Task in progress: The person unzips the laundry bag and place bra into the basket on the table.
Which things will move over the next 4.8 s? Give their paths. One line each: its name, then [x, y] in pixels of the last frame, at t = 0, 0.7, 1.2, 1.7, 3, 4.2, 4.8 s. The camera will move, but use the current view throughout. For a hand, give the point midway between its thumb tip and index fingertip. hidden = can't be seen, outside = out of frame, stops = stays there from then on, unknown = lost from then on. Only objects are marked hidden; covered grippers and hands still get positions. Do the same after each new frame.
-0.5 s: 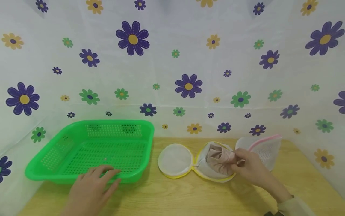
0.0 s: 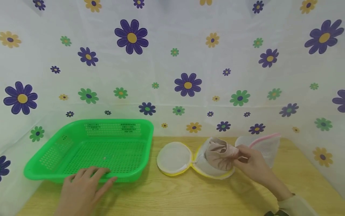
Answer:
pale pink satin bra: [220, 154] [220, 146] [210, 137] [197, 132] [168, 117] [134, 140] [128, 150]
right hand: [222, 156] [224, 147] [212, 141] [198, 137] [173, 122] [142, 136] [135, 143]

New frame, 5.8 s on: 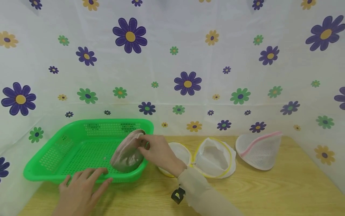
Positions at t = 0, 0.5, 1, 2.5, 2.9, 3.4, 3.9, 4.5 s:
pale pink satin bra: [128, 151] [120, 157] [113, 160] stops
yellow-trimmed white mesh laundry bag: [202, 160] [202, 160] [202, 160] [189, 152] [189, 150] stops
right hand: [135, 142] [135, 148] [154, 145] [190, 161] [190, 157] [196, 142] [236, 130] [247, 144]

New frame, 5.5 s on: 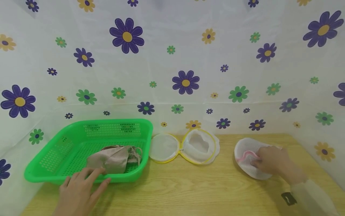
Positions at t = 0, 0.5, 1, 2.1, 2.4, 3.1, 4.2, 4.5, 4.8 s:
pink-zippered white mesh laundry bag: [252, 158] [245, 167] [236, 172] [217, 174] [211, 175] [196, 178] [179, 181] stops
left hand: [108, 172] [108, 171] [108, 171] [108, 171] [108, 171] [108, 171] [129, 182] [145, 191] [159, 193]
right hand: [246, 160] [240, 168] [229, 174] [209, 179] [204, 181] [189, 183] [182, 175] stops

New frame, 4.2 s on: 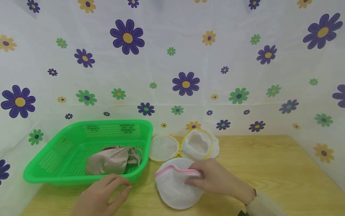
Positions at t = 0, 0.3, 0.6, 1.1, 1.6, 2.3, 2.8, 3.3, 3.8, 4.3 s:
pink-zippered white mesh laundry bag: [179, 182] [179, 182] [179, 181] [179, 175] stops
left hand: [129, 183] [145, 192] [159, 195] [178, 181] [184, 174] [185, 176] [184, 178] [183, 184] [184, 189] [184, 191]
right hand: [182, 177] [183, 178] [185, 176] [181, 164] [184, 163] [191, 189] [192, 187] [194, 191] [194, 193] [198, 193]

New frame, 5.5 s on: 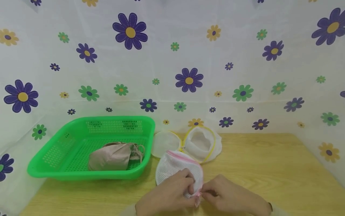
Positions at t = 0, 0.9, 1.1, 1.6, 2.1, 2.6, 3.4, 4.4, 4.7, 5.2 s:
left hand: [187, 193] [183, 191] [183, 188] [184, 188] [180, 191] [184, 189] [183, 189] [182, 190] stops
right hand: [197, 193] [195, 194] [196, 193] [189, 191] [192, 188] [191, 190] [192, 191] [199, 189] stops

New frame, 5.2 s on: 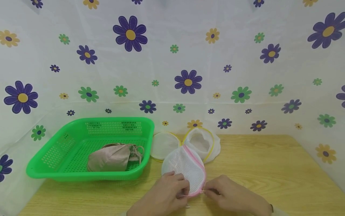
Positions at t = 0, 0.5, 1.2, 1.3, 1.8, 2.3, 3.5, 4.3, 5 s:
left hand: [179, 192] [184, 188] [181, 191] [181, 191] [179, 191] [178, 191] [176, 192] [175, 193] [184, 189]

